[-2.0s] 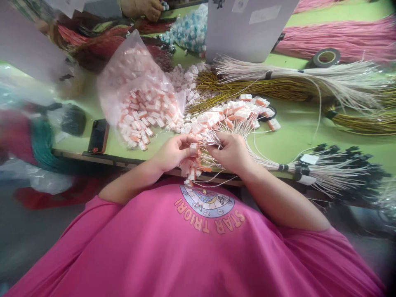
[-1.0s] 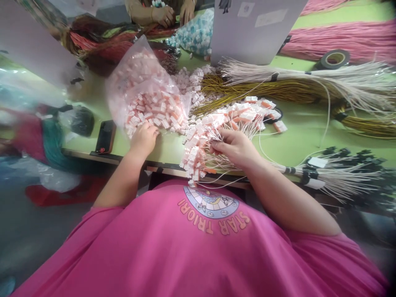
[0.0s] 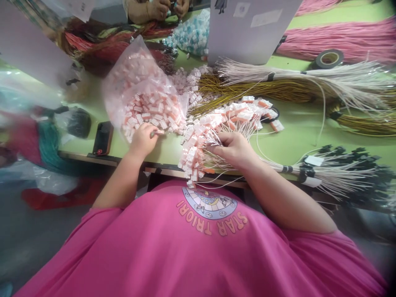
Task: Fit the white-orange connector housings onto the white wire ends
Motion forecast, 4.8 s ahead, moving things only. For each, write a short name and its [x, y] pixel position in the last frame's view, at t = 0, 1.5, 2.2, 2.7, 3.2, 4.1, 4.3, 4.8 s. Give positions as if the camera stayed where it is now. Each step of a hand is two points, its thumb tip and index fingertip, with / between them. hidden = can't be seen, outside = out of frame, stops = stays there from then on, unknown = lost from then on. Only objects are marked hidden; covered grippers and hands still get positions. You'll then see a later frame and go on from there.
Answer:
white-orange connector housing: [155, 133] [200, 145] hidden hidden hidden hidden hidden hidden
white-orange connector housing: hidden hidden [148, 138] [160, 141] [172, 143] [202, 148] [200, 149] hidden
left hand: [159, 134]/[159, 133] [205, 150]/[204, 146] [152, 144]/[148, 142] [164, 143]/[164, 138] unknown
right hand: [209, 148]/[211, 152] [209, 148]/[216, 152] [210, 144]/[210, 143] [208, 147]/[211, 151] [209, 144]/[214, 151] [210, 149]/[211, 154] [209, 148]/[211, 153] [211, 145]/[214, 150]

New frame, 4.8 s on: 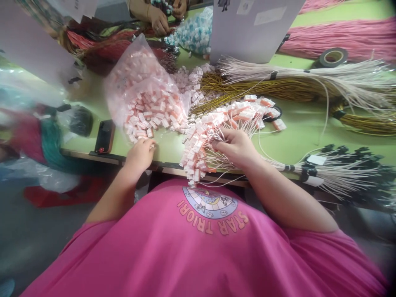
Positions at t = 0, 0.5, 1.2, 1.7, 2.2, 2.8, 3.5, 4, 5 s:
white-orange connector housing: [153, 144] [199, 144] [202, 145] [204, 147] hidden hidden hidden hidden hidden
left hand: [154, 148]/[156, 145] [205, 147]/[206, 140] [208, 150]/[208, 145] [209, 151]/[210, 148] [185, 145]/[187, 138] [153, 132]/[153, 132] [208, 148]/[210, 141] [207, 148]/[211, 147] [201, 151]/[204, 147]

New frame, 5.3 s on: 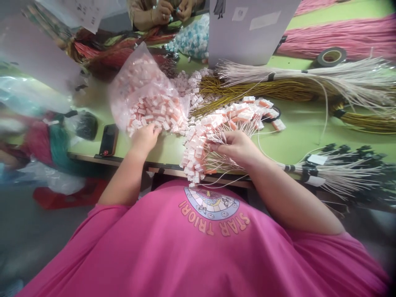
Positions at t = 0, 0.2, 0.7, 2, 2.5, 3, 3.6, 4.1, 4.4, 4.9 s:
white-orange connector housing: hidden [158, 128] [198, 147] [202, 146] [202, 146] [203, 148] hidden hidden hidden hidden
left hand: [160, 129]/[158, 130] [161, 132]/[160, 132] [203, 149]/[203, 145] [202, 148]/[206, 144] [203, 149]/[207, 146] [204, 149]/[206, 146] [171, 137]/[174, 131] [158, 131]/[161, 131] [160, 131]/[161, 133] [169, 129]/[167, 128]
right hand: [210, 147]/[210, 148] [210, 148]/[213, 151] [209, 149]/[216, 153] [214, 151]/[215, 153] [212, 151]/[217, 154] [208, 148]/[214, 152] [211, 149]/[216, 150] [214, 144]/[219, 149] [212, 145]/[215, 149] [213, 148]/[220, 151]

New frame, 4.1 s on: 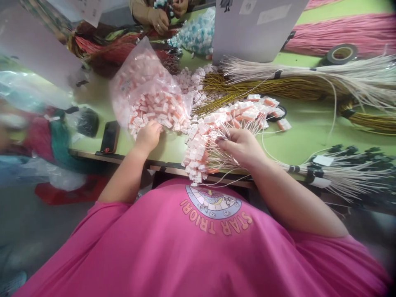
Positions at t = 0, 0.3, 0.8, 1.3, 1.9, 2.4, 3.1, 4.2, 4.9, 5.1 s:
white-orange connector housing: hidden [163, 129] [162, 128] [198, 147] [200, 148] [205, 150] hidden hidden hidden hidden
left hand: [160, 129]/[163, 129] [162, 129]/[163, 131] [172, 128]/[169, 126] [203, 148]/[206, 137] [205, 151]/[204, 144] [210, 152]/[210, 149] [191, 143]/[192, 140] [206, 149]/[206, 139] [208, 150]/[210, 141] [209, 150]/[211, 143]
right hand: [217, 143]/[223, 148] [216, 144]/[219, 148] [217, 147]/[224, 151] [216, 150]/[216, 153] [216, 148]/[222, 152] [213, 151]/[218, 154] [215, 146]/[218, 149] [216, 143]/[228, 151] [215, 146]/[222, 155] [213, 145]/[221, 153]

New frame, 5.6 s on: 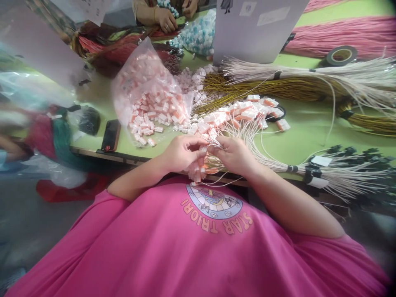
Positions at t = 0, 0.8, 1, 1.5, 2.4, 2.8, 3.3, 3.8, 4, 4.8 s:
white-orange connector housing: hidden [161, 124] [179, 131] [200, 136] [201, 139] [201, 140] [205, 142] hidden hidden hidden
white-orange connector housing: hidden hidden hidden hidden hidden hidden hidden hidden [167, 118] [200, 145]
left hand: [209, 150]/[210, 149] [164, 127]/[164, 124] [181, 134]/[183, 129] [203, 141]/[204, 130] [204, 142]/[204, 136] [204, 145]/[206, 139] [206, 145]/[211, 141] [172, 120]/[170, 116] [171, 121]/[171, 118] [205, 149]/[205, 141]
right hand: [208, 146]/[216, 154] [218, 141]/[218, 144] [219, 137]/[216, 140] [216, 139]/[214, 142] [214, 140]/[219, 146] [213, 143]/[218, 148] [211, 144]/[216, 150] [214, 146]/[212, 145] [214, 144]/[212, 148] [215, 146]/[216, 149]

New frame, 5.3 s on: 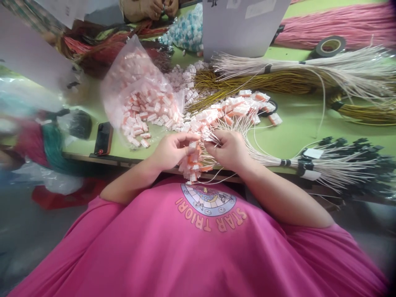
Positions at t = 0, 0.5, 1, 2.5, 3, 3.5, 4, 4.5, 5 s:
white-orange connector housing: hidden hidden hidden hidden hidden hidden [178, 143] [190, 146] [190, 146]
left hand: [197, 149]/[199, 140] [199, 148]/[201, 146] [150, 134]/[150, 130] [199, 148]/[203, 142] [199, 147]/[202, 148] [151, 134]/[152, 131] [180, 148]/[177, 145] [194, 148]/[195, 142] [193, 148]/[195, 141]
right hand: [209, 146]/[216, 149] [203, 146]/[212, 151] [206, 139]/[207, 141] [209, 147]/[217, 150] [206, 146]/[213, 151] [206, 142]/[209, 144] [205, 146]/[210, 149] [207, 145]/[213, 151] [203, 146]/[214, 152]

